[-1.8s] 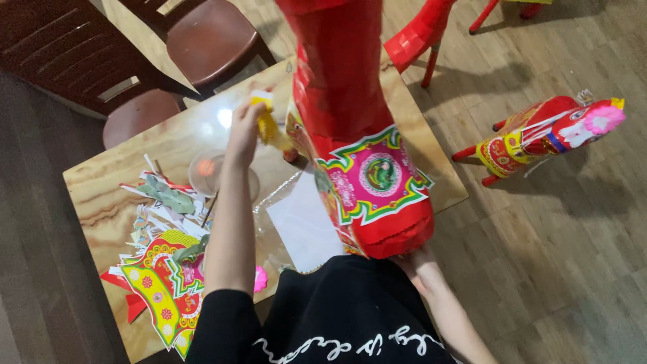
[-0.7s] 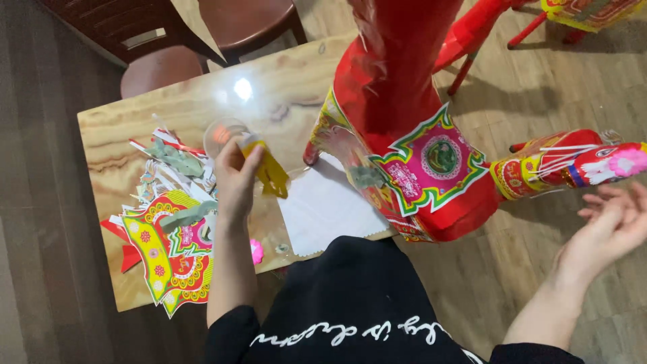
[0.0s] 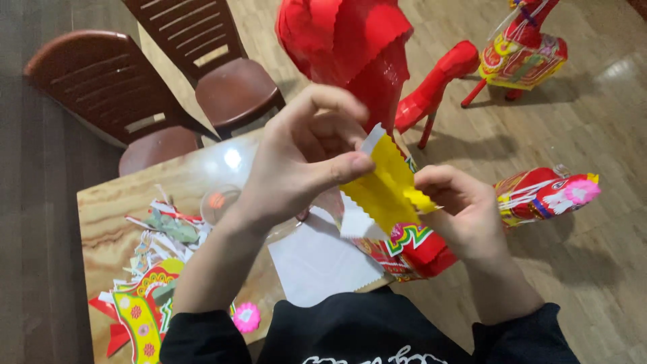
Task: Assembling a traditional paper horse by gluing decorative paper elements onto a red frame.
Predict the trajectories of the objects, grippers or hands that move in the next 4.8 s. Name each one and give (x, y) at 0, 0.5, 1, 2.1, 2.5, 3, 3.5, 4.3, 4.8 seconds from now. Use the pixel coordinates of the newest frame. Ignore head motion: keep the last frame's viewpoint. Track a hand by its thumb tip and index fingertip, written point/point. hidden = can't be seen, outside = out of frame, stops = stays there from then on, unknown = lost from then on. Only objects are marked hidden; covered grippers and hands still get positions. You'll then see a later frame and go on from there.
yellow serrated paper mane: (384, 187) (395, 106) (419, 62) (388, 72) (381, 76) (363, 78) (354, 55) (341, 71) (344, 66)
left hand: (364, 164)/(359, 120) (373, 55)/(384, 33) outside unknown
right hand: (416, 205)/(414, 181) (409, 184)/(389, 125) (416, 212)/(379, 155) (403, 131)/(420, 87) (407, 134)/(421, 88) (405, 139)/(427, 69) (390, 26)/outside (361, 33)/(335, 7) (360, 52)/(348, 13)

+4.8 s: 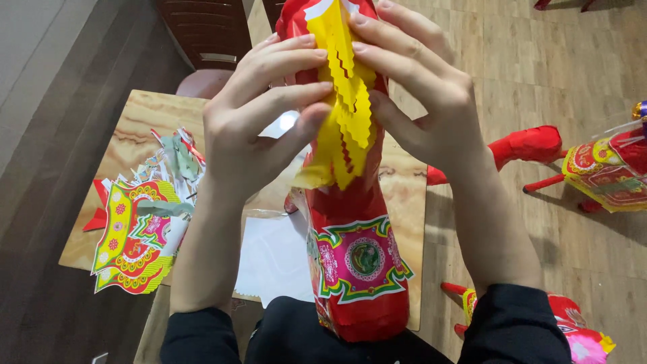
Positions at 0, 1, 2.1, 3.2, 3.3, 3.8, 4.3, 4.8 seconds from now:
left hand: (328, 108)/(325, 85) (300, 183)/(288, 161) (338, 172)/(326, 132) (333, 159)/(332, 144) (338, 167)/(333, 155) (331, 186)/(326, 170) (332, 175)/(329, 172) (330, 168)/(325, 166)
right hand: (372, 91)/(361, 46) (401, 147)/(413, 132) (361, 142)/(361, 123) (368, 161)/(360, 149) (375, 163)/(361, 152) (363, 184)/(361, 165) (361, 177)/(370, 158) (360, 173)/(369, 167)

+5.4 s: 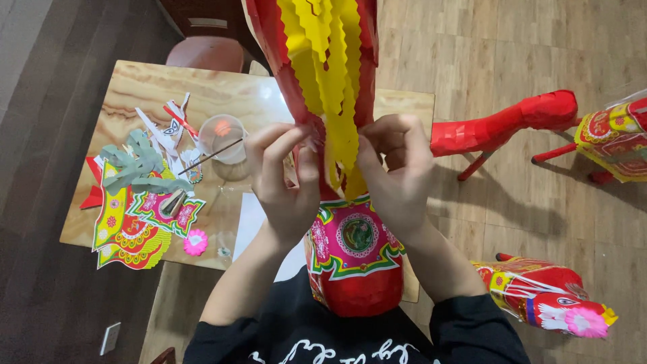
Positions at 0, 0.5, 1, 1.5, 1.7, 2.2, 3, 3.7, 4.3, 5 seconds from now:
yellow serrated paper mane: (329, 81) (326, 87) (326, 90) (330, 93) (328, 92) (327, 93) (325, 87) (324, 92) (310, 92) (325, 92)
left hand: (307, 147)/(304, 129) (318, 141)/(316, 144) (314, 135)/(294, 135) (314, 141)/(319, 125) (307, 151)/(320, 135) (341, 180)/(317, 150) (344, 160)/(325, 156) (341, 165)/(320, 160) (344, 163)/(324, 163) (330, 147)/(282, 108)
right hand: (360, 138)/(375, 125) (358, 135)/(370, 123) (355, 140)/(361, 121) (381, 134)/(353, 119) (376, 137)/(353, 124) (378, 151)/(360, 132) (360, 158)/(352, 141) (357, 172)/(348, 164) (360, 158)/(344, 143) (355, 135)/(378, 98)

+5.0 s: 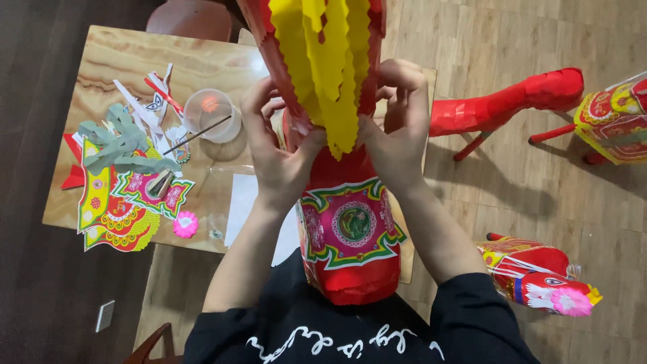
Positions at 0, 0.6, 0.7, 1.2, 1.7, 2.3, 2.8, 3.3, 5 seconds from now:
yellow serrated paper mane: (326, 66) (337, 69) (336, 69) (326, 66) (328, 60) (349, 62) (413, 62) (409, 80) (449, 132)
left hand: (328, 128)/(275, 82) (333, 131)/(278, 83) (336, 137)/(279, 82) (321, 120)/(279, 81) (322, 121)/(280, 80) (321, 130)/(289, 86) outside outside unknown
right hand: (357, 115)/(384, 74) (352, 124)/(386, 85) (354, 127)/(387, 83) (366, 98)/(390, 65) (355, 129)/(375, 62) (402, 146)/(414, 44) outside/(535, 15) outside (375, 156)/(396, 150)

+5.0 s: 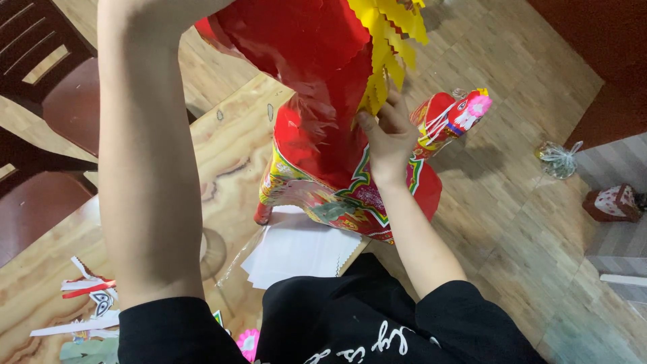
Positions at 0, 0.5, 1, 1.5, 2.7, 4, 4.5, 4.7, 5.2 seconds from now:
large red paper horse: (334, 142) (334, 142) (334, 142) (363, 151) (263, 145) (256, 164) (243, 148) (256, 119) (293, 109)
yellow serrated paper mane: (387, 45) (376, 52) (411, 55) (411, 55) (411, 55) (411, 55) (411, 55) hidden hidden
right hand: (359, 114)/(366, 94) (356, 132)/(369, 101) (466, 201)/(463, 194) (401, 238)/(395, 235) (401, 151)/(390, 144) (343, 189)/(326, 172) (347, 189)/(335, 166) (355, 178)/(346, 167) (408, 167)/(408, 168)

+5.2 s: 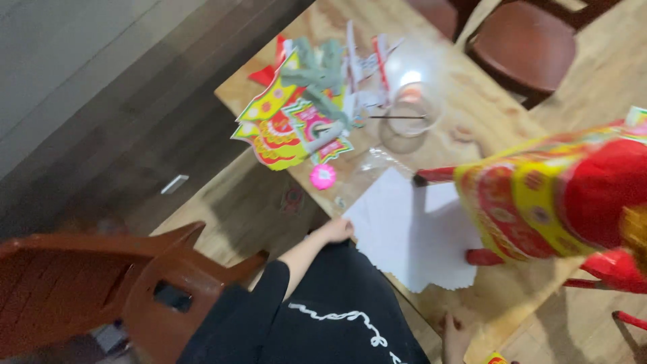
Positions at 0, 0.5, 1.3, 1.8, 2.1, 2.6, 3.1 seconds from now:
thin wooden glue brush: (397, 117) (397, 117) (397, 117) (383, 63) (391, 71) (383, 72) (449, 2)
left hand: (355, 232)/(354, 230) (339, 82)/(337, 77) (365, 109)/(361, 116) (334, 150)/(332, 154) (319, 163)/(317, 165) (312, 167)/(311, 172) (351, 176)/(353, 182)
right hand: (448, 310)/(446, 312) (386, 284)/(378, 291) (366, 130)/(362, 136) (385, 124)/(381, 130) (391, 136)/(398, 136) (393, 135)/(395, 136) (441, 136)/(447, 124)

